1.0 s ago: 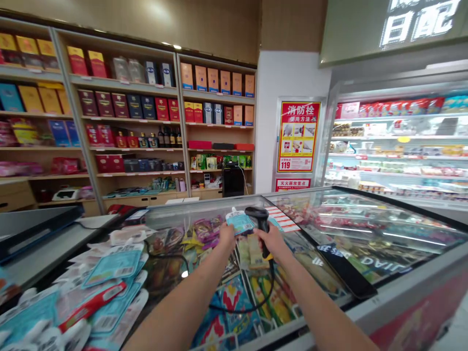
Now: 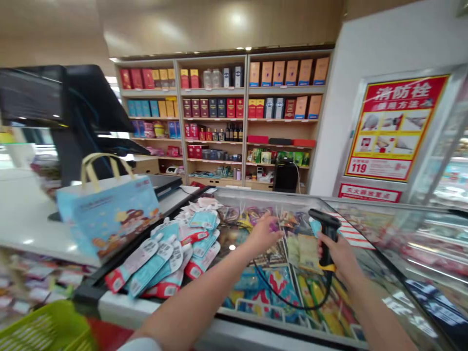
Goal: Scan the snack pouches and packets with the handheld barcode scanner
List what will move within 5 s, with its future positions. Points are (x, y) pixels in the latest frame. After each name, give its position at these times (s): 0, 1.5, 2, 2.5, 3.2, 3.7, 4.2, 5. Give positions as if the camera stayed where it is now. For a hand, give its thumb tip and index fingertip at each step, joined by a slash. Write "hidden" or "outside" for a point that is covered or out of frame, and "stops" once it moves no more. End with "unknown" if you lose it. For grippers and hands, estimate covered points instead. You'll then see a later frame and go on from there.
black handheld barcode scanner: (328, 231) (252, 223) (248, 228) (247, 227) (332, 212) (358, 221) (355, 228) (260, 219)
red and white spouted snack pouch: (132, 264) hidden (226, 206) (224, 206) (280, 213) (320, 219) (313, 227) (313, 227)
blue spouted snack pouch: (204, 220) (204, 220) (204, 220) (204, 220) (204, 220) (204, 220) (204, 220) (221, 223)
right hand: (314, 232)/(323, 239) (244, 230)/(251, 229) (241, 236)/(248, 235) (241, 236)/(247, 233) (320, 215)/(328, 219) (343, 222)/(351, 226) (339, 229)/(350, 235) (251, 223)/(257, 226)

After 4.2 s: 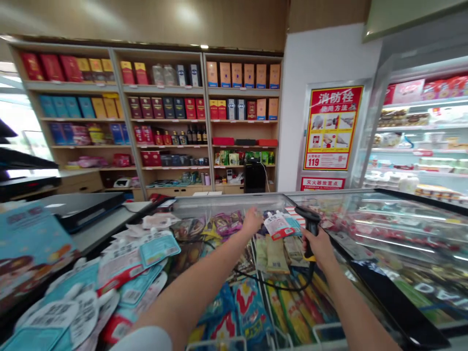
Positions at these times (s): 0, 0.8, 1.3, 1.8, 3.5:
black handheld barcode scanner: (311, 224) (216, 236) (211, 241) (207, 250) (309, 227)
blue spouted snack pouch: (159, 248) (181, 245) (192, 218) (188, 220) hidden
left hand: (262, 220)/(260, 215) (163, 253)/(158, 248) (167, 223)/(168, 223) (166, 230)/(167, 227) unknown
right hand: (298, 229)/(307, 232) (205, 243)/(213, 245) (200, 253)/(211, 250) (198, 262)/(207, 259) (296, 229)/(304, 234)

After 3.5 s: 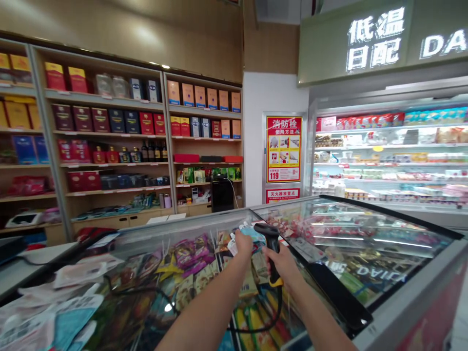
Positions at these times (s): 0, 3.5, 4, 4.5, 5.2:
black handheld barcode scanner: (271, 243) (211, 259) (270, 242) (261, 249) (163, 280)
red and white spouted snack pouch: hidden (183, 260) (216, 254) (245, 249) (245, 249)
right hand: (261, 247)/(269, 250) (202, 275)/(211, 269) (260, 248)/(268, 249) (249, 258)/(258, 259) (146, 300)/(164, 293)

